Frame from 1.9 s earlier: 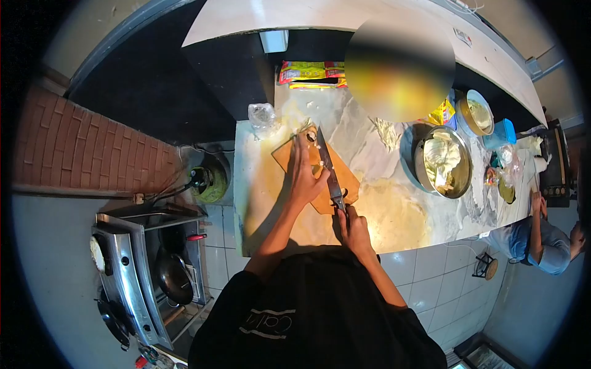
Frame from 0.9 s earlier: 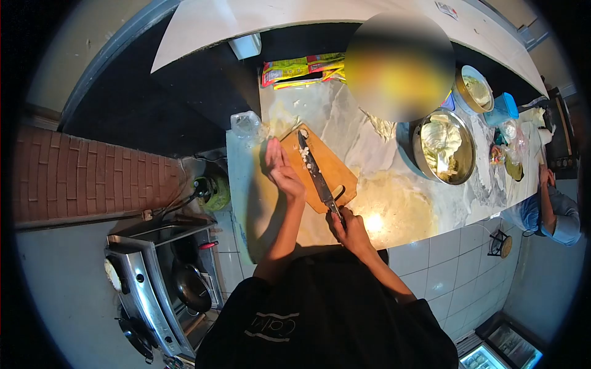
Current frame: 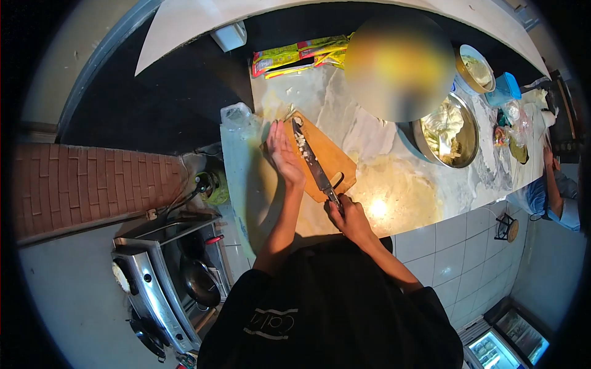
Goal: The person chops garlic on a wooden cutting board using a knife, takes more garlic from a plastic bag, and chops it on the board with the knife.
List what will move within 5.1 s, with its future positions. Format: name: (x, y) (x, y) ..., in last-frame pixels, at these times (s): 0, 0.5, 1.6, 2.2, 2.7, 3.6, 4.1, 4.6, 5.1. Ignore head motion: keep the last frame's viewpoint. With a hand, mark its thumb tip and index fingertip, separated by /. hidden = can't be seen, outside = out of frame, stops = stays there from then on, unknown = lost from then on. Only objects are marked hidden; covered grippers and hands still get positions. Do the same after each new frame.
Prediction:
large kitchen knife: (316, 168) (318, 171) (318, 171) (319, 170) (318, 170) (319, 161) (287, 133) (277, 115) (243, 98)
small clear plastic bag: (237, 118) (237, 118) (237, 118) (237, 118) (237, 118) (237, 118) (243, 122) (257, 121) (258, 119)
chopped garlic bits: (304, 148) (304, 148) (304, 148) (304, 148) (304, 148) (299, 140) (261, 123) (255, 123) hidden
left hand: (273, 141)/(273, 123) (265, 142)/(263, 126) (300, 155)/(295, 152) (284, 144)/(281, 132) (292, 143)/(284, 129) (241, 135)/(229, 121) (241, 140)/(215, 117) (247, 130)/(237, 112) (249, 123)/(242, 111)
right hand: (333, 206)/(337, 206) (331, 206)/(338, 204) (335, 205)/(340, 206) (335, 206)/(340, 205) (334, 206)/(341, 203) (354, 195)/(362, 193) (339, 157)/(342, 153) (312, 111)/(314, 109) (265, 95)/(262, 86)

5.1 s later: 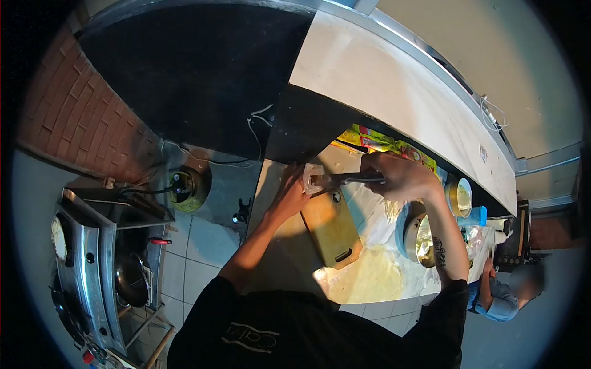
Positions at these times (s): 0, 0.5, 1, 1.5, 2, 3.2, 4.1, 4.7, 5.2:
large kitchen knife: (347, 177) (354, 177) (420, 199) (351, 237) (340, 238) (380, 241) (379, 238) (366, 256) (368, 255)
wooden cutting board: (331, 228) (331, 228) (331, 228) (331, 228) (331, 228) (351, 242) (346, 246) stops
small clear plastic bag: (312, 179) (318, 185) (299, 175) (318, 171) (334, 171) (328, 167) stops
pale garlic piece: hidden hidden hidden hidden hidden hidden (368, 218) (359, 239) (359, 239)
left hand: (314, 184)/(316, 172) (318, 187)/(321, 176) (300, 184)/(306, 174) (339, 178)/(339, 166) (349, 184)/(354, 167) (366, 228)/(371, 216) (362, 222)/(362, 219) (351, 245)/(354, 240) (348, 243)/(354, 241)
right hand: (372, 191)/(368, 179) (367, 180)/(368, 172) (452, 215)/(454, 201) (361, 275)/(365, 266) (338, 266)/(346, 263) (367, 261)/(367, 266) (368, 258)/(366, 264) (358, 279)/(361, 282) (359, 279)/(360, 285)

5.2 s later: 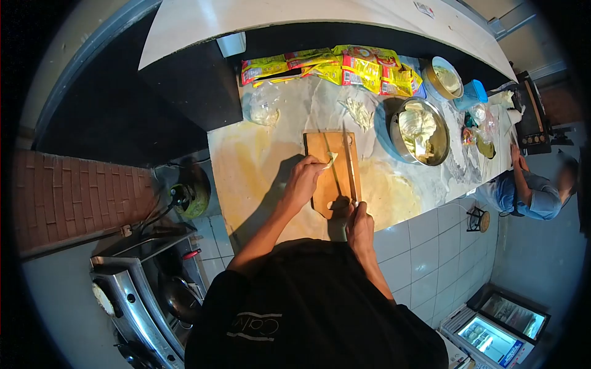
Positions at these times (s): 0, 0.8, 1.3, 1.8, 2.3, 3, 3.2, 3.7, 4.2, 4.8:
large kitchen knife: (351, 175) (342, 182) (341, 182) (344, 182) (341, 184) (341, 183) (342, 179) (341, 177) (339, 182) (333, 186)
pale garlic piece: (330, 161) (327, 166) (328, 165) (326, 163) (327, 164) (323, 163) (323, 163) (321, 165) (320, 165) (322, 171)
right hand: (351, 207)/(357, 213) (349, 209)/(355, 213) (347, 211)/(355, 214) (351, 211)/(357, 216) (347, 212)/(354, 217) (346, 213)/(354, 216) (345, 212)/(353, 214) (345, 212)/(353, 214) (344, 211)/(353, 214) (340, 213)/(349, 216)

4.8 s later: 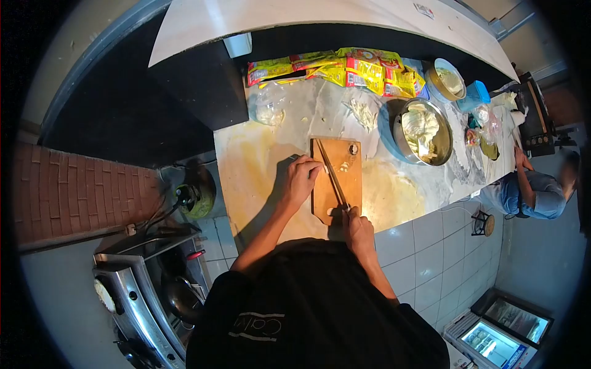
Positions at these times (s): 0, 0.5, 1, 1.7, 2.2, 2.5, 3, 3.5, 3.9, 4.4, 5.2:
large kitchen knife: (337, 185) (336, 189) (343, 189) (344, 183) (349, 182) (357, 179) (360, 170) (365, 158) (363, 155) (355, 153) (349, 147)
wooden cutting board: (336, 181) (336, 181) (336, 181) (336, 181) (336, 181) (336, 181) (336, 181) (336, 181) (336, 181) (323, 150) (316, 149)
pale garlic piece: (326, 170) (322, 181) (325, 173) (327, 161) (328, 160) (335, 161) (341, 156) (338, 140) hidden hidden hidden
left hand: (319, 166)/(320, 162) (311, 171)/(311, 167) (313, 184)/(312, 180) (325, 172)/(325, 165) (322, 163)/(321, 159) (335, 169)/(334, 162) (340, 162)/(337, 156) (336, 144)/(335, 135) (341, 156)/(326, 134) (330, 171)/(321, 132) (322, 178)/(303, 145)
right hand: (344, 212)/(352, 215) (339, 219)/(348, 221) (344, 220)/(352, 225) (348, 215)/(356, 219) (357, 215)/(365, 221) (365, 208)/(373, 215) (367, 199)/(370, 198) (370, 187)/(373, 190) (370, 183)/(374, 189) (368, 179)/(372, 186) (360, 164)/(361, 165)

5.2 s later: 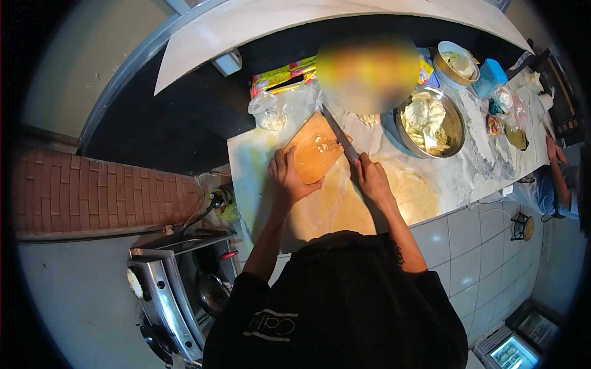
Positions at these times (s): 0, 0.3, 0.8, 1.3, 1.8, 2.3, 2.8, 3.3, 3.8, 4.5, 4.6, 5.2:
large kitchen knife: (345, 145) (346, 148) (338, 162) (330, 165) (332, 136) (344, 126) (348, 128) (353, 134) (353, 127) (331, 108) (326, 107) (386, 95)
wooden cutting board: (313, 149) (316, 152) (328, 151) (328, 152) (322, 154) stops
small clear plastic bag: (268, 112) (268, 112) (268, 112) (268, 112) (268, 112) (265, 110) (296, 129) (298, 128) (311, 129) (318, 131) (316, 131) (299, 129)
chopped garlic bits: (323, 145) (323, 145) (328, 152) (320, 157) (318, 122) (325, 108) (319, 112) (325, 127) (319, 127) hidden hidden hidden
left hand: (320, 177)/(296, 146) (321, 181)/(297, 153) (328, 182)/(303, 149) (328, 181)/(303, 151) (309, 164)/(288, 135) (262, 116)/(261, 108) (280, 123)/(282, 120) (286, 129)/(290, 127) (292, 135)/(304, 130) (312, 138)/(315, 134) (311, 138)/(314, 135) (274, 127)/(277, 123)
right hand: (357, 161)/(361, 162) (356, 164)/(360, 166) (353, 180)/(356, 182) (344, 179)/(345, 190) (350, 148)/(352, 163) (358, 134)/(361, 150) (366, 141)/(375, 153) (374, 142)/(387, 151) (373, 128)/(370, 135) (341, 91)/(330, 110) (344, 89)/(322, 103) (449, 96)/(417, 82)

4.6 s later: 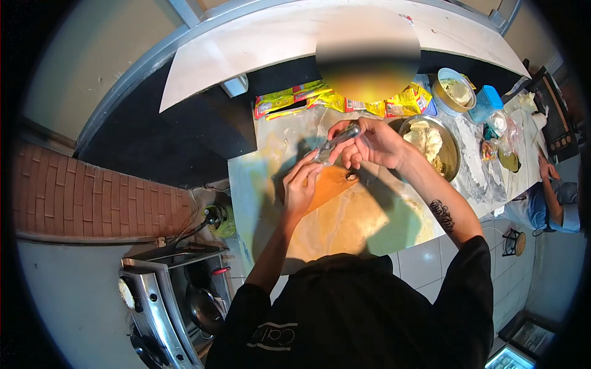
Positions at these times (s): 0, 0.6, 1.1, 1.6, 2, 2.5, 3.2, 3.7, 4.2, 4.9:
large kitchen knife: (333, 141) (393, 135) (375, 180) (343, 181) (343, 182) (343, 181) (358, 186) stops
small clear plastic bag: (319, 159) (302, 156) (254, 147) stops
garlic scraps: hidden hidden hidden (284, 144) (284, 136) (290, 131) (308, 142) (312, 139) (329, 138) (287, 129)
left hand: (315, 168)/(318, 164) (279, 154)/(283, 151) (249, 156)/(248, 150) (293, 152)/(288, 143) (288, 144)/(288, 136) (289, 131)/(288, 125) (310, 144)/(309, 137) (312, 142)/(314, 135) (330, 139)/(329, 135) (292, 129)/(292, 125)
right hand: (352, 125)/(329, 137) (451, 138)/(423, 123) (382, 226)/(384, 224) (357, 217)/(357, 215) (363, 217)/(357, 211) (366, 218)/(358, 211) (378, 224)/(370, 216) stops

